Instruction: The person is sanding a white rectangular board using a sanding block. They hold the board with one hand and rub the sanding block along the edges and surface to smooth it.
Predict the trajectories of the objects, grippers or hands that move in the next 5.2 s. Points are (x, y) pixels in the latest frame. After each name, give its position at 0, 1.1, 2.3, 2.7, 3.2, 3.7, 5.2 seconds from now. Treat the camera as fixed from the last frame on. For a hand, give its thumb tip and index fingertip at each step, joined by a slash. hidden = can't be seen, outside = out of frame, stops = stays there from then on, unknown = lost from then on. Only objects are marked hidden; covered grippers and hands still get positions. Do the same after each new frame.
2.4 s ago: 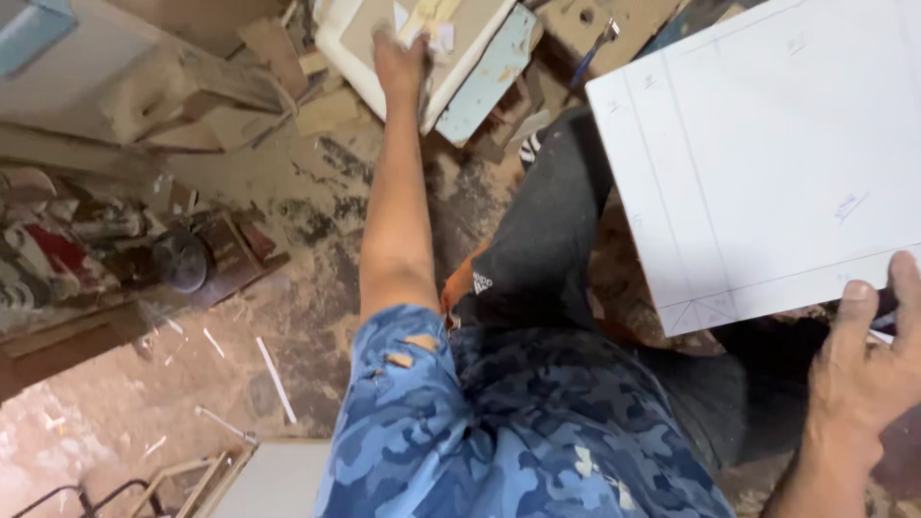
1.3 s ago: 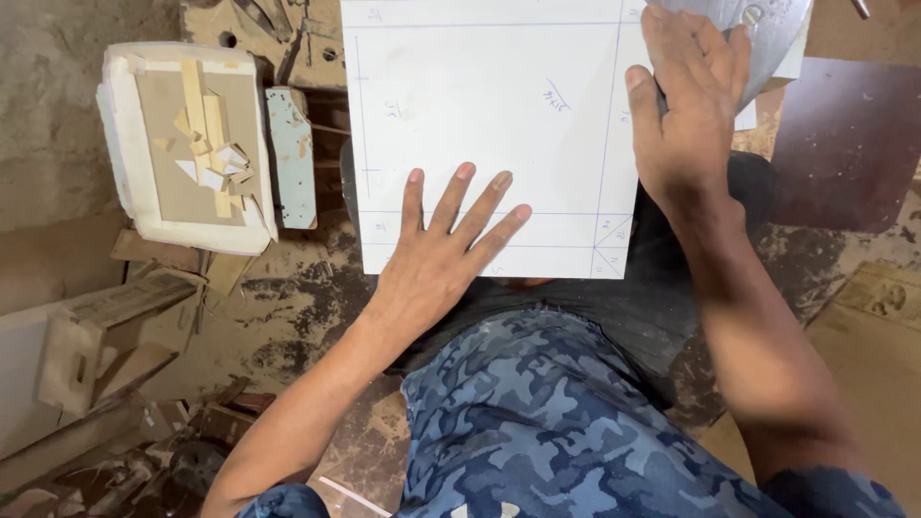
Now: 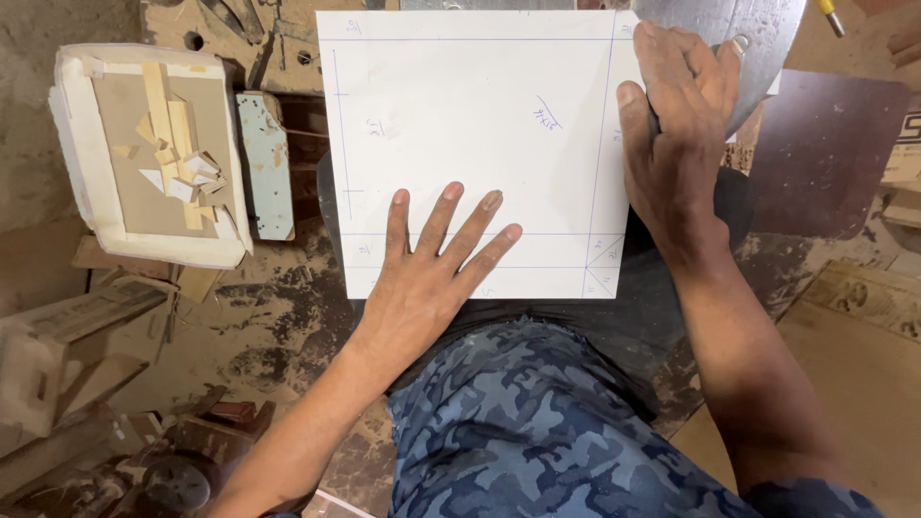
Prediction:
white board with blue ruled lines: (479, 155) (476, 150) (477, 143) (475, 140) (476, 138) (476, 136) (476, 121)
left hand: (431, 266)/(515, 226) (429, 259)/(516, 220) (428, 254)/(516, 213) (426, 252)/(516, 209) (435, 249)/(517, 209) (431, 242)/(521, 203) (425, 226)/(528, 188)
right hand: (634, 95)/(641, 42) (634, 87)/(644, 31) (644, 69)/(644, 22) (645, 60)/(645, 8) (646, 61)/(649, 9) (648, 55)/(647, 11) (657, 39)/outside

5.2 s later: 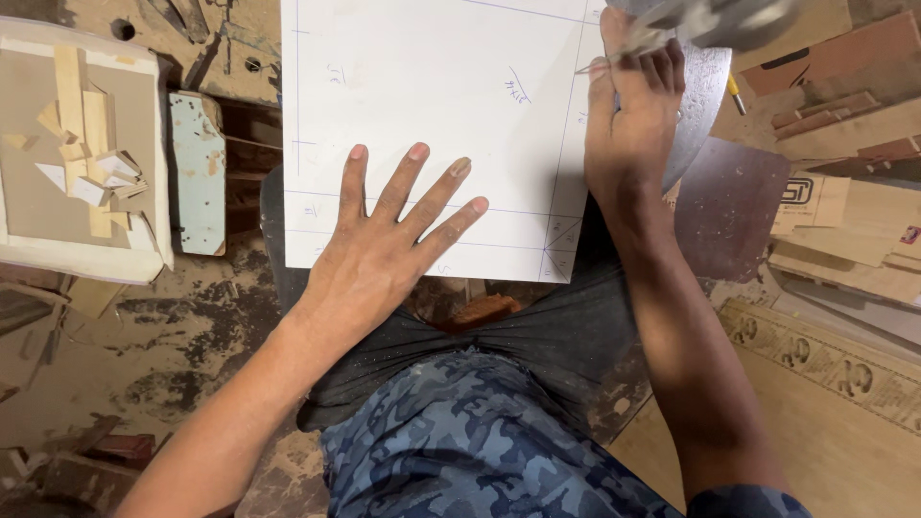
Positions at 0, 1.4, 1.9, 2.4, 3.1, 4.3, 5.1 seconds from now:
white board with blue ruled lines: (435, 129) (434, 115) (433, 108) (432, 104) (449, 111) (434, 83) (442, 67)
left hand: (378, 231)/(484, 198) (469, 282)/(489, 186) (466, 274)/(484, 178) (463, 275)/(480, 176) (411, 227)/(495, 193) (472, 253)/(496, 162) (481, 247)/(500, 153)
right hand: (602, 70)/(613, 14) (602, 54)/(611, 1) (655, 33)/outside (587, 55)/outside (593, 60)/(605, 20) (589, 27)/(604, 22) (598, 21)/outside

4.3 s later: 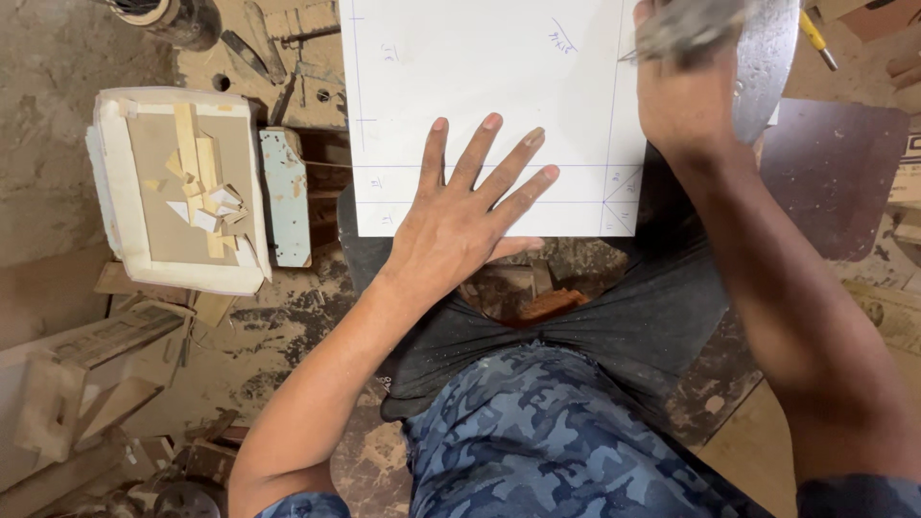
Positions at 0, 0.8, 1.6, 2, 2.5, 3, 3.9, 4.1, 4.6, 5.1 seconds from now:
white board with blue ruled lines: (494, 98) (501, 82) (512, 86) (506, 77) (510, 78) (505, 73) (500, 60) (501, 58) (504, 56) (501, 43)
left hand: (538, 254)/(557, 165) (546, 248)/(560, 156) (410, 136)/(393, 115) (402, 119)/(398, 100) (402, 113)/(399, 98) (400, 106)/(398, 92) (398, 94)/(396, 78) (398, 93)/(397, 78) (397, 86)/(398, 71) (393, 80)/(394, 64)
right hand: (646, 22)/(663, 14) (656, 14)/outside (649, 29)/(653, 16) (652, 37)/(654, 27) (650, 57)/(650, 50) (649, 45)/(672, 12) (648, 32)/(655, 35) (652, 21)/(668, 9) (645, 17)/(660, 19) (659, 12)/(661, 17)

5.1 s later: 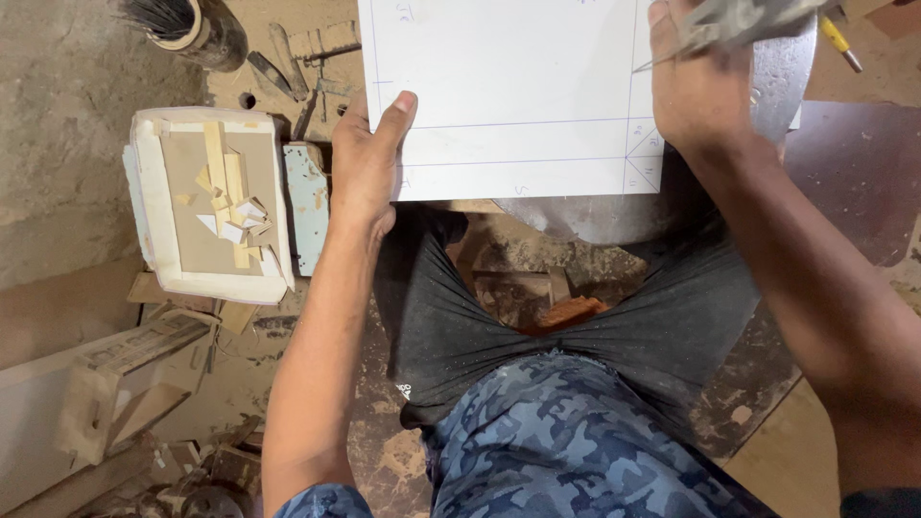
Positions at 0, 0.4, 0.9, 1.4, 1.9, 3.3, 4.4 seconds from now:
white board with blue ruled lines: (512, 60) (516, 60) (517, 53) (517, 50) (516, 48) (514, 59) (503, 41)
left hand: (408, 99)/(409, 84) (411, 96)/(412, 81) (408, 89)/(412, 73) (409, 83)/(415, 69) (410, 74)/(412, 60) (413, 67)/(415, 48) (410, 52)/(407, 31)
right hand: (670, 26)/(672, 30) (671, 32)/(679, 17) (718, 15)/(693, 14) (747, 9)/(726, 9) (738, 11)/(712, 10) (671, 77)/(666, 64) (670, 72)/(702, 11)

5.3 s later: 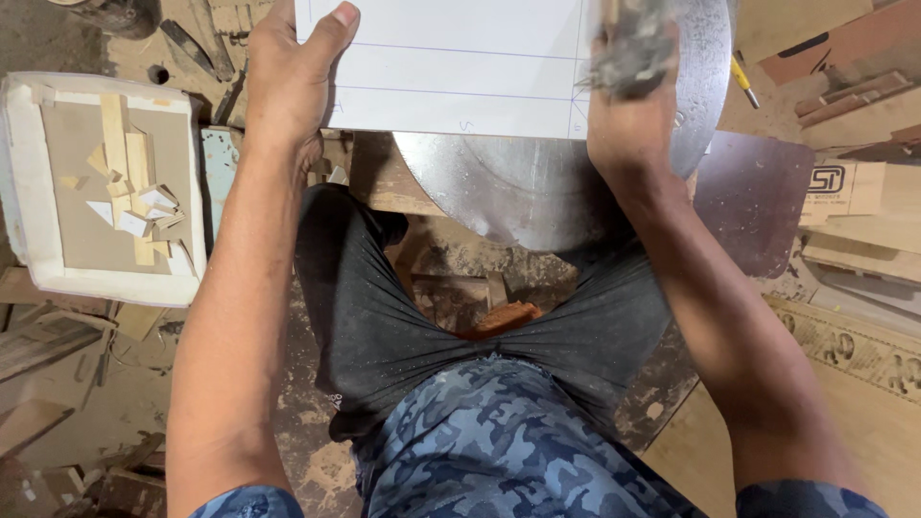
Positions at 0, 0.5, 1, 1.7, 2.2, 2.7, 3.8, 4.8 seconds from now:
white board with blue ruled lines: (449, 29) (444, 25) (445, 23) (447, 19) (450, 19) (450, 17) outside (423, 197)
left hand: (346, 13)/(346, 2) (346, 3)/(347, 1) (340, 1)/outside (343, 0)/outside outside outside outside (347, 248)/(341, 223)
right hand: (607, 64)/(644, 1) (600, 55)/(615, 15) (597, 36)/(627, 13) (649, 60)/outside (638, 51)/(637, 8) (639, 43)/outside (595, 46)/(604, 12) (603, 203)/(641, 186)

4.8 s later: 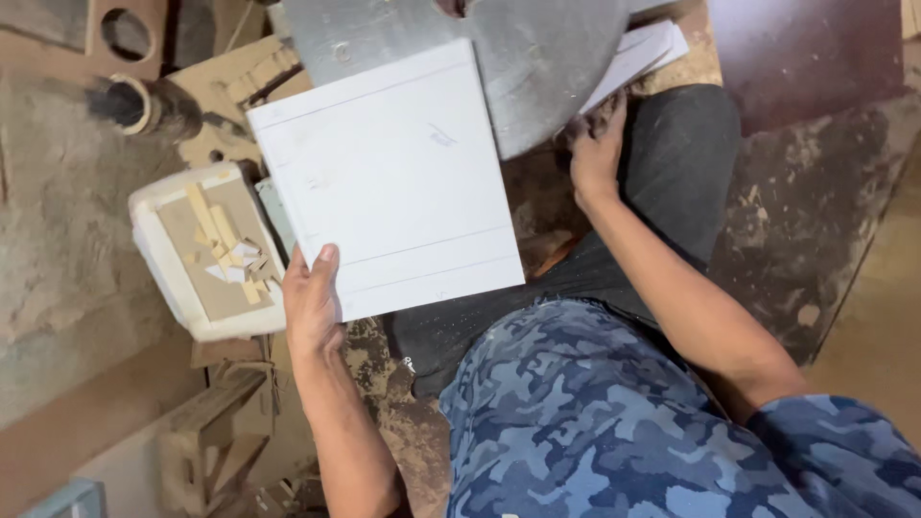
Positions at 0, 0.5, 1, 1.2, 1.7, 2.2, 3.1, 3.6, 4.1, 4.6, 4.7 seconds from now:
white board with blue ruled lines: (389, 181) (476, 190) (426, 179) (421, 168) (404, 171) (404, 168) (402, 166) stops
left hand: (335, 248)/(330, 229) (390, 178)/(357, 143) (436, 272)/(481, 214) (445, 259)/(477, 206) (445, 255)/(468, 202) (445, 253)/(468, 197) (436, 250)/(466, 195) (434, 254)/(467, 195) (441, 246)/(466, 191) stops
right hand: (578, 118)/(614, 84) (607, 157)/(582, 180) (541, 224)/(527, 244) (581, 125)/(571, 141) (501, 81)/(489, 34) (498, 76)/(484, 30) (495, 73)/(481, 30) (496, 74)/(481, 29) (495, 70)/(479, 22) stops

